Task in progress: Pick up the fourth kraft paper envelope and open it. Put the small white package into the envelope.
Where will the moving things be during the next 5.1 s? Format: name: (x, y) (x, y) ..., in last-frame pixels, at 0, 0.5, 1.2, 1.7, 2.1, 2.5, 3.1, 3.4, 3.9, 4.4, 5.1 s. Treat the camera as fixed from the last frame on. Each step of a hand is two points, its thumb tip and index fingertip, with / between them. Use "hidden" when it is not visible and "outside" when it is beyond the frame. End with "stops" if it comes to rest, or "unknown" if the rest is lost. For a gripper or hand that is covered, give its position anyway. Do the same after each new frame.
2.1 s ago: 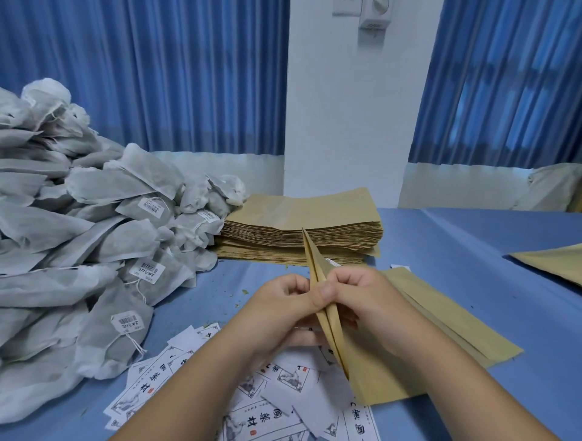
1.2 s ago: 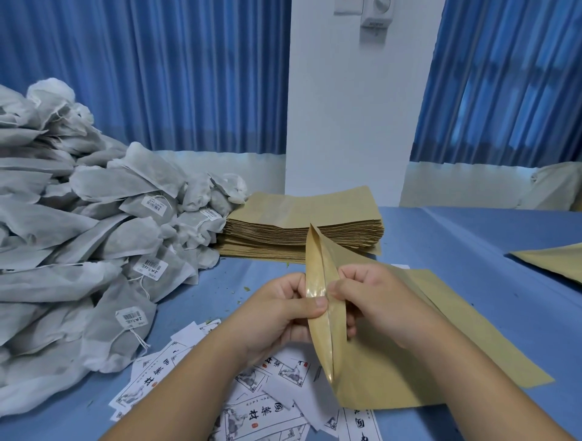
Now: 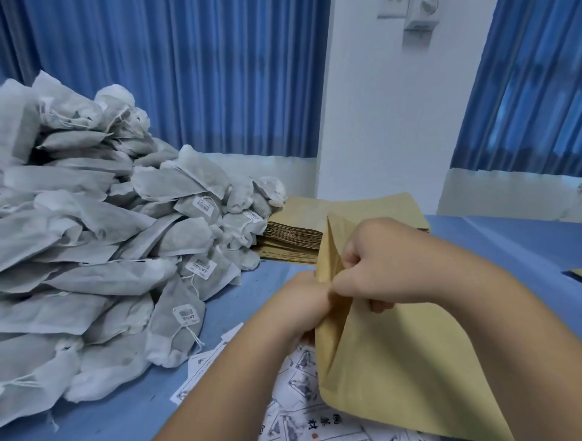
kraft paper envelope: (418, 341) (389, 303) (409, 310) (405, 310) (413, 308) (421, 305) (439, 296) (426, 286) (420, 288) (422, 284) (416, 285)
white sachets with barcode tag: (195, 252) (195, 252) (197, 248) (198, 245) (247, 233) (309, 198) (324, 236) (334, 238) (340, 236) (341, 235) (354, 247)
white sachet with barcode tag: (176, 323) (176, 323) hidden hidden (222, 323) (266, 311) stops
left hand: (346, 298)/(350, 300) (327, 291)/(329, 280) (229, 260)/(220, 229) (212, 275)/(216, 251) (263, 243)/(262, 218) (280, 184)/(303, 163) (307, 207)/(327, 213) (320, 207)/(333, 214) (324, 212)/(346, 218) (323, 221)/(339, 214) (325, 233)/(323, 247)
right hand: (346, 282)/(367, 296) (332, 244)/(346, 261) (345, 256)/(353, 255) (342, 258)/(354, 260) (352, 253)/(366, 256) (361, 249)/(367, 256) (373, 243)/(390, 248) (362, 243)/(374, 252) (359, 239)/(370, 249) (361, 233)/(371, 244) (363, 231)/(378, 241)

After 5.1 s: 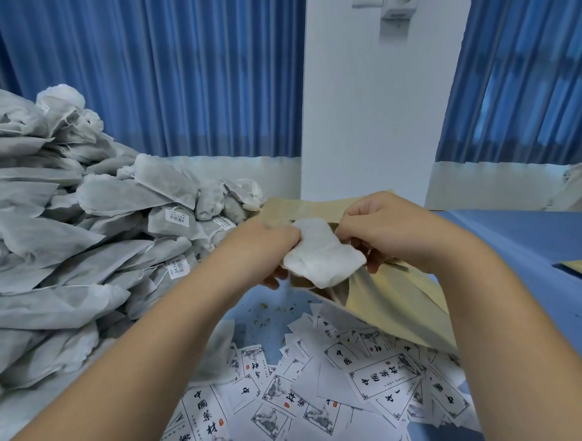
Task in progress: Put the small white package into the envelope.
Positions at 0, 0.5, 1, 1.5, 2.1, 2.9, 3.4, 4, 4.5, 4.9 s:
kraft paper envelope: (396, 296) (394, 294) (380, 291) (373, 295) (380, 296) (403, 293) (407, 287) (399, 285) (391, 285) (386, 291)
white sachet with barcode tag: (158, 254) (158, 254) (158, 254) (173, 259) (186, 264) (317, 238) (326, 265) (326, 261) (328, 272) (330, 268)
left hand: (294, 240)/(292, 255) (320, 236)/(312, 217) (328, 270)/(343, 280) (191, 289)/(190, 248) (200, 263)/(184, 250) (322, 209)/(308, 223) (334, 257)/(337, 229) (342, 276)/(337, 222) (325, 262)/(331, 249) (333, 264)/(346, 236)
right hand: (335, 236)/(351, 248) (329, 233)/(338, 244) (315, 230)/(331, 247) (318, 241)/(330, 253) (320, 243)/(334, 254) (328, 227)/(346, 247) (343, 229)/(368, 241) (344, 224)/(361, 234) (336, 223)/(348, 239) (329, 223)/(339, 243)

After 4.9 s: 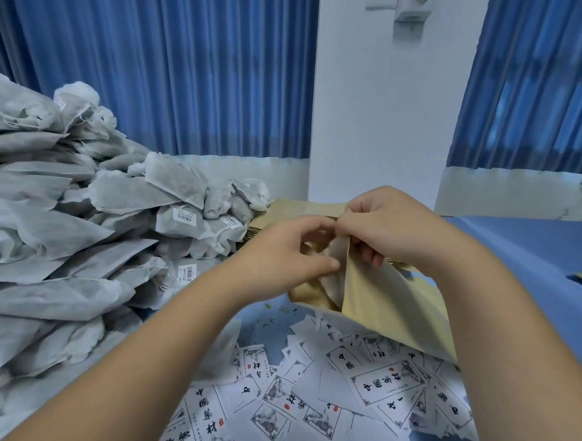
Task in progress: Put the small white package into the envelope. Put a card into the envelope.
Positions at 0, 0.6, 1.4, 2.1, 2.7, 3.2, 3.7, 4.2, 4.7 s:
kraft paper envelope: (391, 296) (388, 305) (388, 302) (393, 304) (397, 302) (408, 288) (430, 299) (435, 303) (433, 306)
white sachet with barcode tag: (334, 270) (328, 291) (331, 292) hidden hidden hidden hidden hidden hidden
white sachet with barcode tag: (218, 353) (180, 363) (209, 291) (321, 286) (335, 277) (366, 285) (395, 294) (398, 297) (392, 298)
left hand: (338, 267)/(351, 238) (217, 366)/(230, 325) (219, 267)/(194, 276) (298, 312)/(293, 302) (319, 290)/(354, 283) (348, 277)/(359, 295) (349, 401)/(338, 366) (339, 391)/(346, 353) (335, 360)/(336, 345)
right hand: (335, 225)/(345, 245) (334, 243)/(355, 257) (335, 244)/(356, 261) (335, 243)/(349, 256) (340, 237)/(354, 248) (354, 228)/(363, 244) (381, 246)/(391, 260) (389, 253)/(408, 257) (385, 256)/(401, 263)

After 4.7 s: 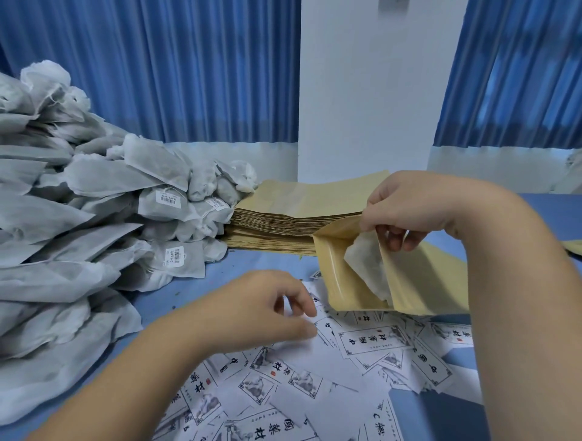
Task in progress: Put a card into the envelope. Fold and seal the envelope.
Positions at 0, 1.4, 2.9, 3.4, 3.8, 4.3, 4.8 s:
kraft paper envelope: (412, 273) (422, 269) (489, 325) (523, 348) (523, 335) (535, 326) (525, 321)
white sachet with barcode tag: (368, 264) (373, 255) (470, 300) (505, 370) (509, 382) hidden hidden
left hand: (318, 327)/(319, 314) (352, 281)/(351, 291) (545, 427)/(487, 349) (471, 332)/(488, 285) (442, 362)/(468, 335) (450, 369)/(485, 363) (497, 420)/(517, 378)
right hand: (367, 227)/(380, 233) (369, 223)/(386, 228) (489, 271)/(516, 296) (542, 319)/(541, 340) outside/(542, 375) (572, 437)/(517, 380) outside/(509, 380)

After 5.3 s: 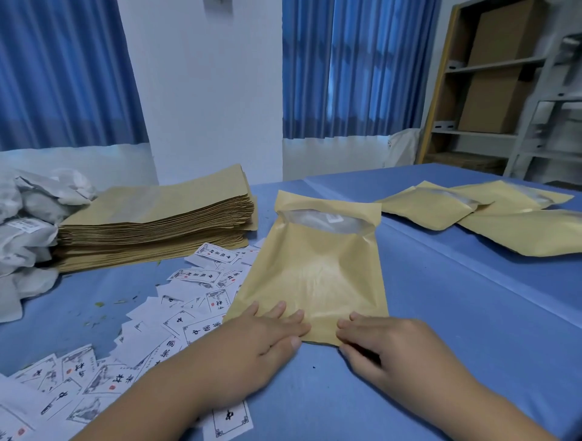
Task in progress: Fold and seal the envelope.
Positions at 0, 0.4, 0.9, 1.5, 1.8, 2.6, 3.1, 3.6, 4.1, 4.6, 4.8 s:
left hand: (299, 332)/(318, 316) (253, 342)/(277, 318) (228, 301)/(231, 302) (226, 304)/(236, 311) (258, 327)/(265, 324) (293, 318)/(300, 321) (334, 327)/(330, 322) (292, 369)/(313, 353) (300, 342)/(309, 331) (267, 317)/(277, 309) (267, 311)/(274, 309)
right hand: (344, 342)/(349, 349) (382, 309)/(380, 319) (387, 327)/(372, 312) (372, 328)/(364, 323) (381, 319)/(378, 320) (354, 342)/(349, 341) (351, 339)/(358, 349) (374, 336)/(372, 347) (376, 339)/(377, 341) (379, 316)/(384, 318) (376, 313)/(381, 313)

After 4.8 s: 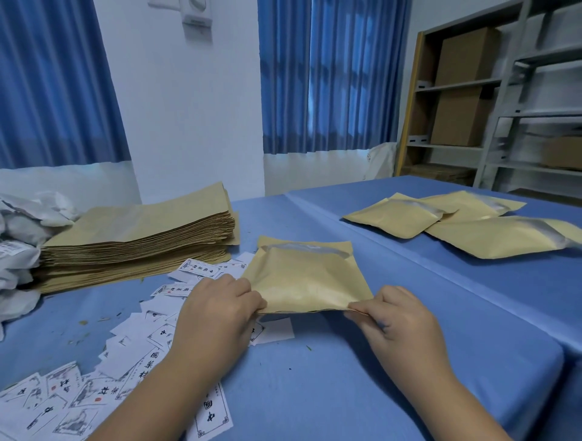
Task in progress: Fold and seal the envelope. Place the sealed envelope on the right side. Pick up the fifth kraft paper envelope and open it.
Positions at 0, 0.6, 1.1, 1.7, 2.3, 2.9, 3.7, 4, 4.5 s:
kraft paper envelope: (305, 275) (304, 272) (323, 269) (430, 203) (437, 223) (437, 223) hidden hidden hidden
kraft paper envelope: (143, 220) (143, 220) (143, 220) (143, 220) (143, 220) (143, 220) (143, 221) (130, 231) (198, 269)
left hand: (246, 320)/(252, 316) (255, 276)/(264, 279) (322, 280)/(326, 274) (420, 212)/(410, 206) (315, 228)/(317, 231) (94, 314)/(110, 305) (105, 294)/(112, 304) (107, 261)/(125, 268) (93, 262)/(119, 267)
right hand: (345, 315)/(349, 314) (351, 311)/(371, 261) (371, 309)/(366, 274) (474, 213)/(474, 211) (356, 244)/(349, 246) (161, 256)/(161, 257) (191, 226)/(189, 223) (115, 275)/(129, 271) (95, 329)/(55, 296)

